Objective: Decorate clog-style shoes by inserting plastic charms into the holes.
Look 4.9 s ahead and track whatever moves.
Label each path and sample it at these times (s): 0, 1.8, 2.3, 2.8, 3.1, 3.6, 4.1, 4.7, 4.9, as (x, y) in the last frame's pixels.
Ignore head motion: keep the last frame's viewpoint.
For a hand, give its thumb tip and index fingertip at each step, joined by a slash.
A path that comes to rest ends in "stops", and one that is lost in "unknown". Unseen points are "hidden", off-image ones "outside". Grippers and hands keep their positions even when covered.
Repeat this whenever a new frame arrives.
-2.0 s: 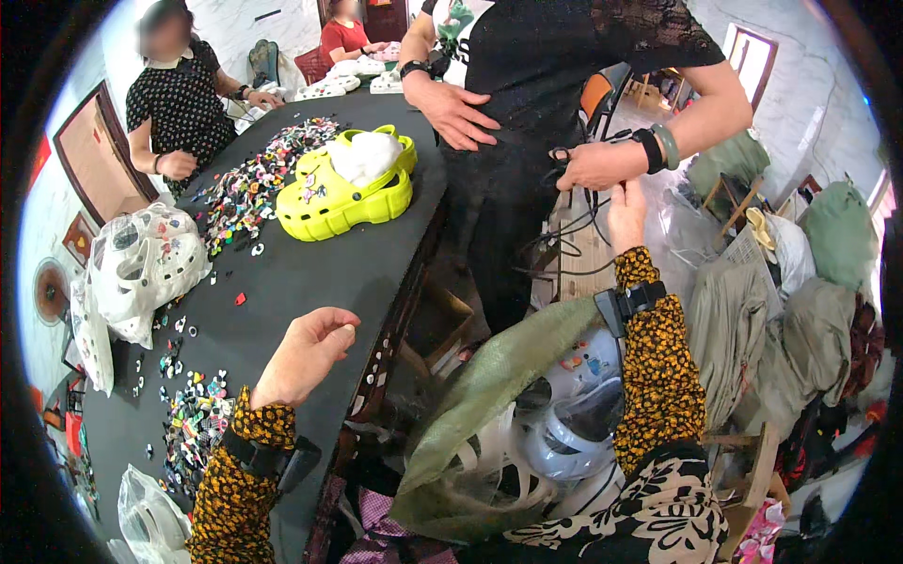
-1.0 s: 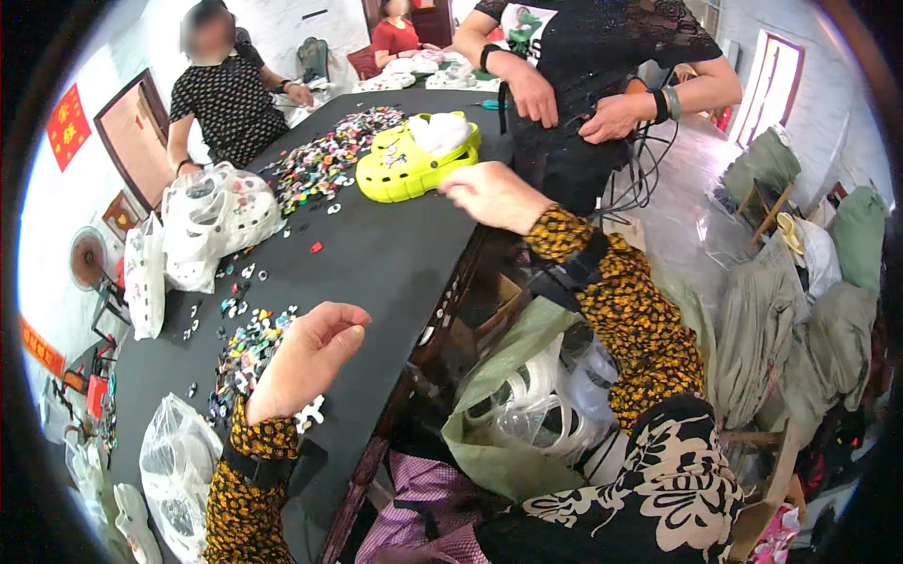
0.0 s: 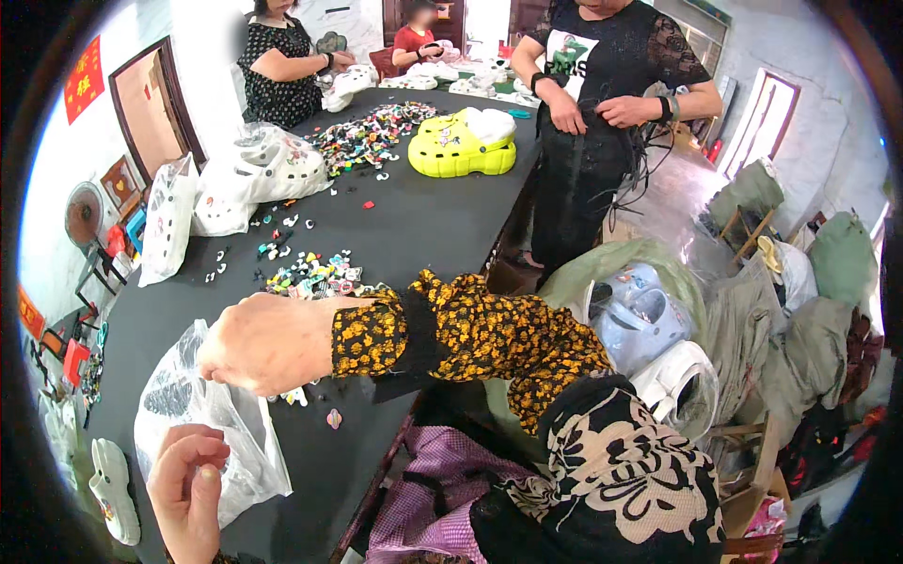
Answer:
clear plastic bag: (212, 423) (209, 429) (203, 455) (196, 467) (203, 478) (218, 501) (204, 546) (186, 510) (193, 498)
white clog with yellow star charm: hidden (234, 467) (234, 467) (234, 442) (246, 445) (267, 448) (291, 452) (292, 455) (266, 407)
white clog with balloon charm: hidden (197, 386) (197, 386) (172, 361) hidden hidden hidden (202, 405) (186, 346)
left hand: (209, 466)/(217, 454) (163, 507)/(163, 492) (157, 532)/(149, 527) (169, 518)/(168, 513) (162, 522)/(174, 530) (137, 545)/(142, 542) (175, 557)/(178, 548) (116, 501)/(119, 495) (122, 526)/(124, 521)
right hand: (220, 379)/(222, 374) (261, 361)/(244, 369) (241, 383)/(236, 384) (186, 413)/(165, 409) (188, 398)/(174, 401) (200, 400)/(182, 398) (210, 421)/(191, 434) (233, 423)/(204, 436) (233, 380)/(204, 381)

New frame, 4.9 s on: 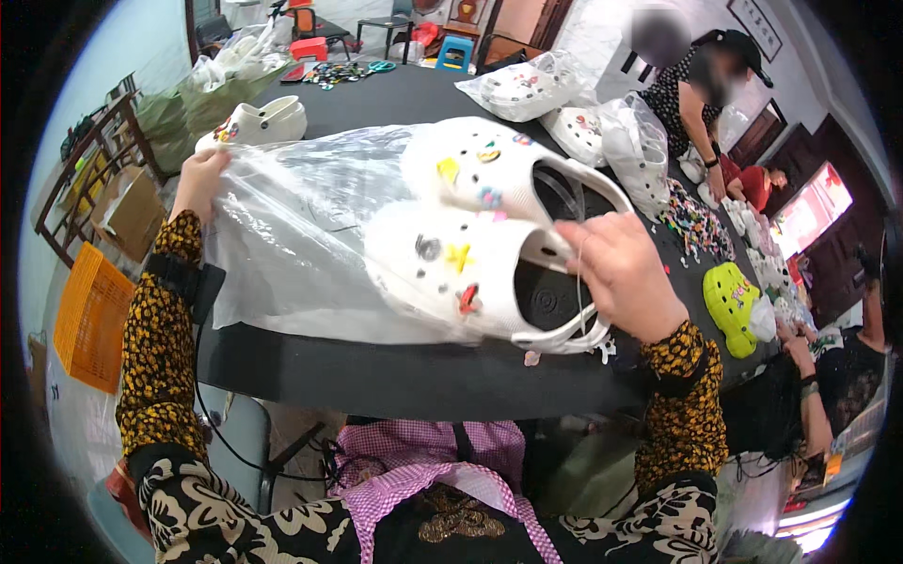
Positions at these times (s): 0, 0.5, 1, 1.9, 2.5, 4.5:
white clog with yellow star charm: (480, 275) (519, 289) (475, 230) (347, 256) (364, 238) (414, 239)
white clog with balloon charm: (501, 172) (544, 211) (523, 165) (446, 284) (446, 284) (435, 329)
left hand: (224, 151)/(230, 152) (296, 190)/(294, 151) (384, 268)/(382, 217) (351, 270)/(342, 233) (402, 270)/(397, 264) (440, 315)/(444, 318)
right hand: (582, 263)/(569, 233) (592, 251)/(584, 241) (571, 222)/(561, 205) (534, 248)/(526, 229) (517, 252)/(519, 241) (504, 342)/(497, 322)

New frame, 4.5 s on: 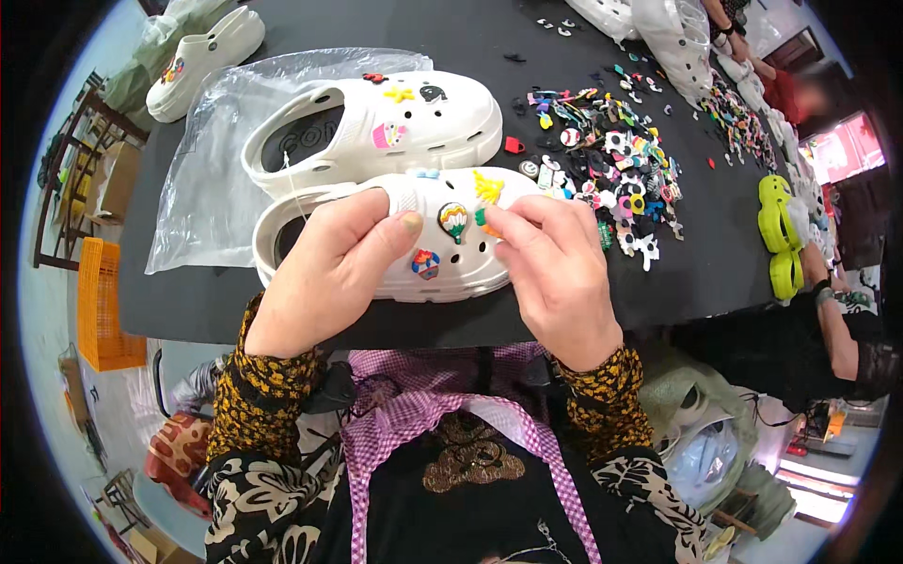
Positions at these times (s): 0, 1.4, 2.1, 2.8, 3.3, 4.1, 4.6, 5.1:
white clog with yellow star charm: (378, 130) (378, 130) (378, 130) (378, 130) (378, 130) (403, 132) (403, 133) (395, 134)
white clog with balloon charm: (416, 233) (430, 209) (432, 209) (437, 210) (418, 265) (410, 269) stops
orange and green pineapple charm: (487, 221) (487, 219) (479, 221) (482, 220) (429, 301) stops
small black charm: hidden hidden hidden hidden hidden (542, 92) (450, 96) (440, 97)
left hand: (415, 216)/(426, 217) (457, 188)/(461, 200) (455, 198)/(420, 227) (444, 204)/(417, 223) (377, 212)/(353, 206) (381, 137)/(363, 143) (393, 160)/(375, 177) (393, 162)/(368, 175)
right hand: (511, 244)/(499, 219) (495, 259)/(500, 231) (496, 278)/(485, 234) (528, 267)/(499, 231) (623, 84)/(609, 67) (552, 89)/(545, 86) (473, 91)/(467, 86) (465, 96)/(461, 90)

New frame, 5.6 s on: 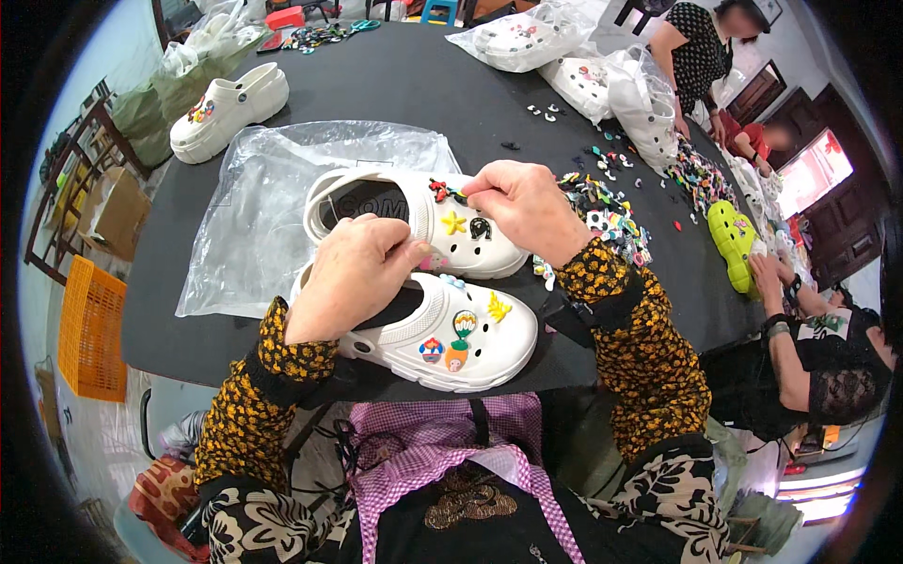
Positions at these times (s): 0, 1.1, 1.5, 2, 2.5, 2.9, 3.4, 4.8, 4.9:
rainbow striped charm: hidden hidden (513, 189) (475, 200) (467, 194) (466, 189) (459, 194) (459, 184) (475, 182)
left hand: (423, 246)/(395, 258) (413, 244)/(381, 251) (412, 243)/(385, 248) (417, 242)/(389, 250) (420, 243)/(394, 249) (422, 245)/(394, 252) (424, 247)/(395, 255) (405, 219)/(400, 218) (389, 211)/(388, 204)
right hand: (477, 197)/(470, 190) (523, 193)/(519, 183) (522, 190)/(509, 180) (492, 203)/(485, 196) (480, 194)/(481, 188) (481, 191)/(483, 187) (476, 203)/(473, 197) (486, 197)/(458, 181) (469, 218)/(442, 193)

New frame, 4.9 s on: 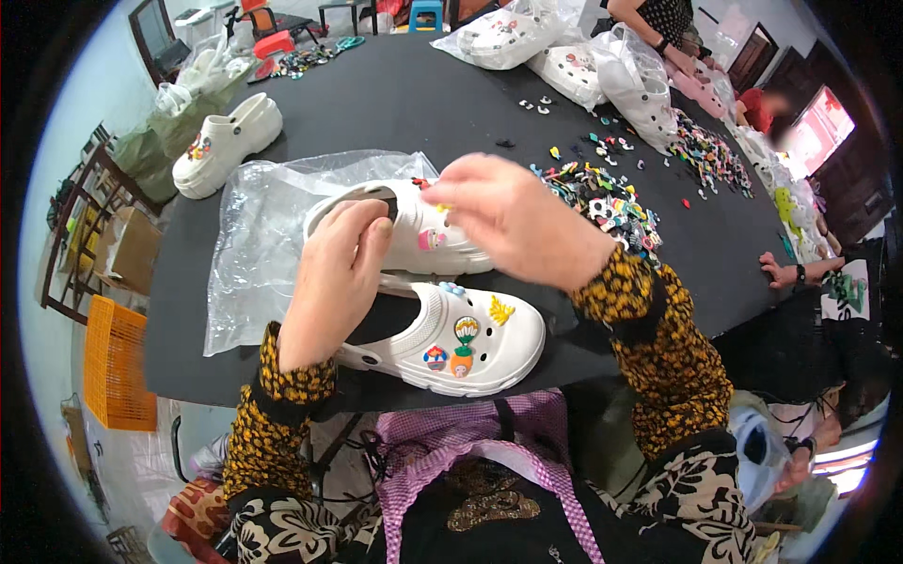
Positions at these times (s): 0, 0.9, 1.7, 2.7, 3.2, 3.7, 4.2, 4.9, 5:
clear plastic bag: (275, 240) (327, 200) (386, 196) (463, 136) (576, 259) (577, 225) (604, 261) (582, 211) (571, 221)
white clog with yellow star charm: (406, 230) (446, 205) (589, 173) (590, 180) stops
white clog with balloon charm: (437, 338) (424, 314) (570, 261) (680, 269) (680, 269) (680, 269) (680, 269) (599, 273) (598, 275)
rainbow striped charm: (465, 185) (619, 159) stops
left hand: (380, 224)/(380, 218) (250, 256)/(260, 253) (302, 208)/(329, 170) (396, 198)/(411, 171) (547, 318)/(582, 269) (562, 347)/(598, 332) (516, 278)/(575, 219) (560, 238)/(582, 215) (557, 265)/(575, 239)
right hand: (460, 222)/(429, 200) (394, 268)/(397, 241) (561, 203)/(553, 194) (563, 271)/(561, 204) (580, 288)/(581, 201) (614, 233)/(613, 190) (598, 295)/(567, 258) (628, 276)/(633, 228) (623, 283)/(630, 231)

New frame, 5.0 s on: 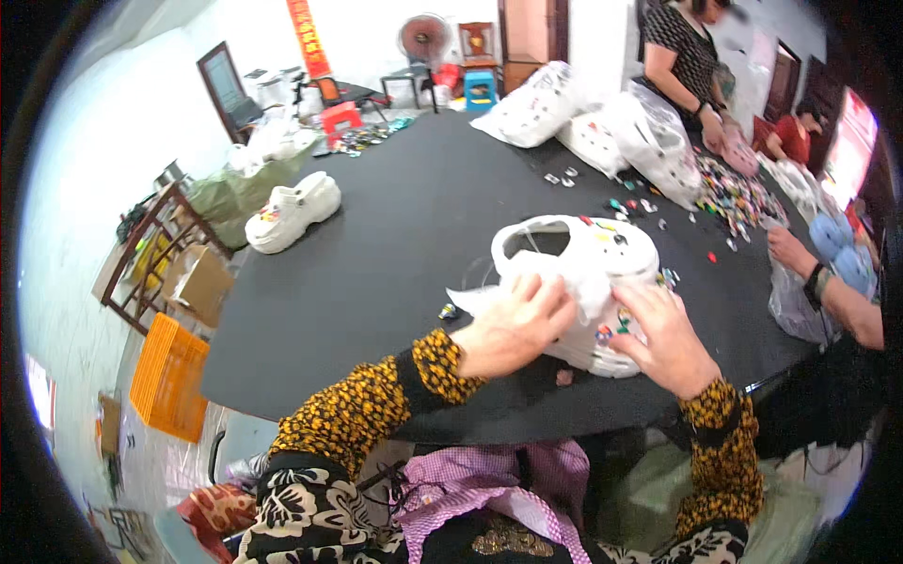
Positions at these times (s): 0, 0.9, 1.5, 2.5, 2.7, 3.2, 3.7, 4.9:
clear plastic bag: (557, 286) (591, 302) (589, 301) (577, 288) (566, 288) (572, 285) (572, 304) (572, 304)
white clog with balloon charm: (593, 336) (583, 336) (590, 341) (582, 333) (575, 330) (577, 324) (604, 318) (591, 334)
left hand: (546, 327)/(561, 303) (560, 309)/(582, 288) (562, 323)/(573, 297) (566, 298)/(566, 270) (545, 310)/(544, 305) (578, 322)/(572, 321) (474, 171)/(507, 132) (234, 300)/(236, 224)
right hand: (615, 342)/(620, 290) (612, 338)/(617, 289) (615, 340)/(619, 289) (601, 335)/(607, 289) (591, 333)/(598, 285) (594, 335)/(600, 285) (637, 278)/(634, 257) (600, 271)/(605, 261)

